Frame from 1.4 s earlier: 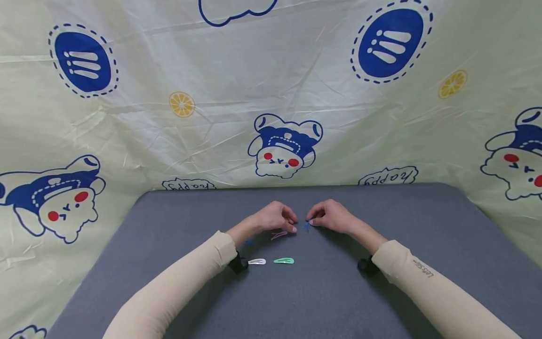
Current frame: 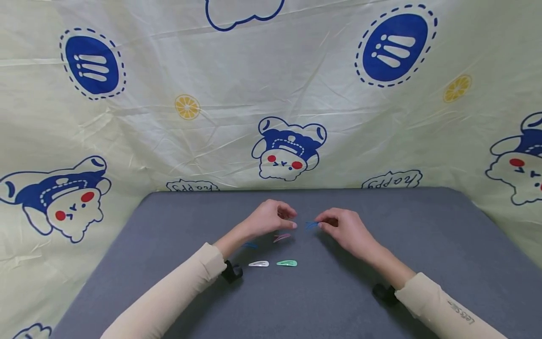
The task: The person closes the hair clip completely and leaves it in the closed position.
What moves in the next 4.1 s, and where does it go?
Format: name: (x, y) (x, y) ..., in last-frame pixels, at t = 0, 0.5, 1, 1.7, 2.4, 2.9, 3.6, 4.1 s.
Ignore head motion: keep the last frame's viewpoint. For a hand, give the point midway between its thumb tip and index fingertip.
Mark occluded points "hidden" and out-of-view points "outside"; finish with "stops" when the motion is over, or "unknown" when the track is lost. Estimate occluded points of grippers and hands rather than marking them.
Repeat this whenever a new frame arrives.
blue snap hair clip: (313, 224) (311, 224) (310, 228) (308, 246) (306, 256) (304, 259) stops
left hand: (305, 220) (306, 223) (304, 227) (306, 245) (308, 256) (309, 260) stops
right hand: (325, 224) (326, 224) (325, 227) (324, 245) (322, 255) (319, 257) (321, 257) (320, 262)

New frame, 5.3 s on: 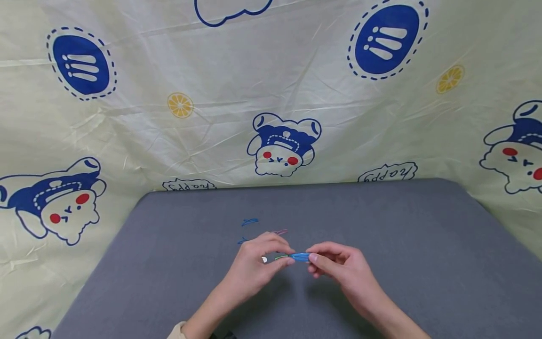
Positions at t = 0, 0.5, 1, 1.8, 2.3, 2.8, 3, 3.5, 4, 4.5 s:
blue snap hair clip: (301, 257) (300, 254) (303, 251) (313, 248) (315, 250) (314, 254) (315, 256) (315, 258) (313, 258) (310, 258)
left hand: (304, 258) (302, 255) (303, 252) (314, 250) (317, 251) (316, 256) (316, 257) (316, 258) (310, 250) (294, 235)
right hand: (316, 252) (317, 251) (313, 252) (325, 250) (327, 252) (326, 253) (327, 255) (328, 257) (327, 251) (318, 243)

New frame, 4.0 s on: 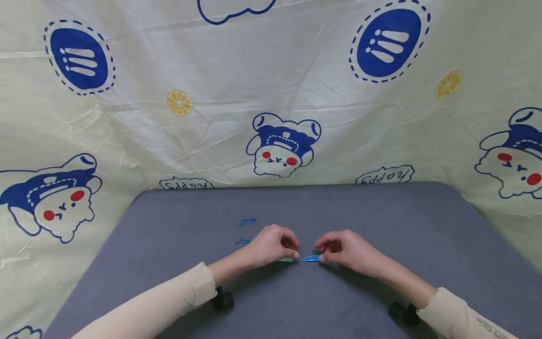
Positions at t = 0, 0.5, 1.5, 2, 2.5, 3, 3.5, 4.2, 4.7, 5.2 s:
blue snap hair clip: (243, 242) (243, 242) (243, 242) (243, 242) (243, 242) (242, 242) (244, 245) (246, 244) (253, 240) (264, 239)
left hand: (308, 251) (293, 236) (249, 236) (241, 237) (243, 238) (243, 240) (242, 240) (240, 239) (250, 237) (261, 238)
right hand: (325, 252) (317, 244) (280, 238) (265, 239) (259, 241) (257, 240) (258, 241) (261, 240) (269, 236) (278, 236)

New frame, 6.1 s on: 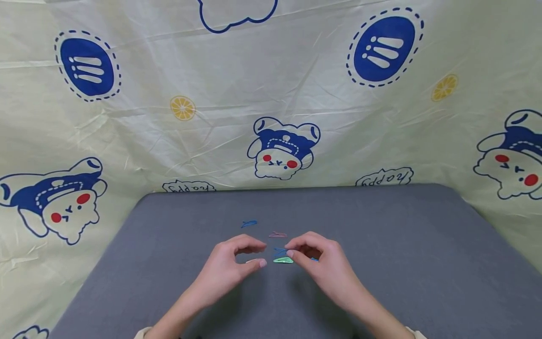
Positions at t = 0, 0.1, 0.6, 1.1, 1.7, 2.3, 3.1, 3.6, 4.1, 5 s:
blue snap hair clip: (281, 251) (282, 252) (282, 258) (280, 263) (276, 264) (276, 263) (277, 272) (277, 265) (278, 264) (272, 266)
left hand: (277, 253) (278, 255) (282, 262) (286, 264) (280, 262) (282, 263) (282, 268) (283, 264) (280, 264) (274, 267)
right hand: (296, 249) (297, 251) (298, 255) (294, 259) (289, 264) (290, 260) (292, 269) (293, 259) (291, 263) (285, 266)

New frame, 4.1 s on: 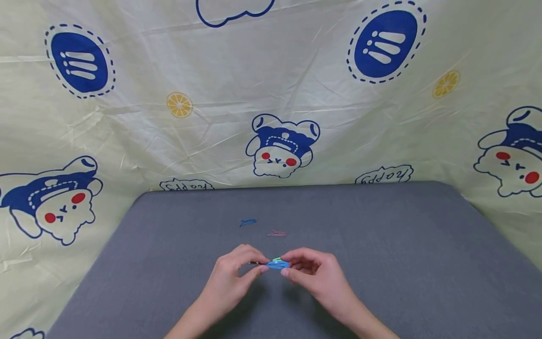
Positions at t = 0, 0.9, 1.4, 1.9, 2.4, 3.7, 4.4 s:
blue snap hair clip: (278, 265) (271, 266) (262, 268) (254, 275) stops
left hand: (280, 265) (273, 267) (264, 270) (257, 273) (256, 273) (254, 268) (247, 241)
right hand: (291, 263) (285, 266) (275, 269) (270, 275) (267, 274) (272, 272) (278, 244)

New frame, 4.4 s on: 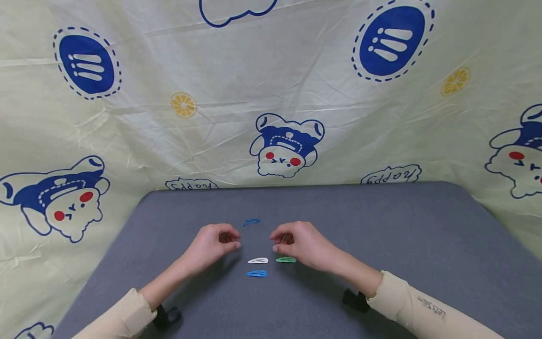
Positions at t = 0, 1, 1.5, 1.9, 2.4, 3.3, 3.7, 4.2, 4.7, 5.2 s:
blue snap hair clip: (252, 221) (252, 221) (250, 222) (249, 222) (250, 222) (255, 221) (259, 220) (263, 222) (268, 228) (275, 239)
left hand: (250, 241) (251, 220) (251, 220) (252, 220) (252, 220) (253, 215) (255, 215) (259, 219) (263, 225) (269, 242)
right hand: (281, 244) (271, 217) (267, 217) (265, 218) (266, 219) (271, 217) (275, 217) (278, 221) (285, 227) (292, 239)

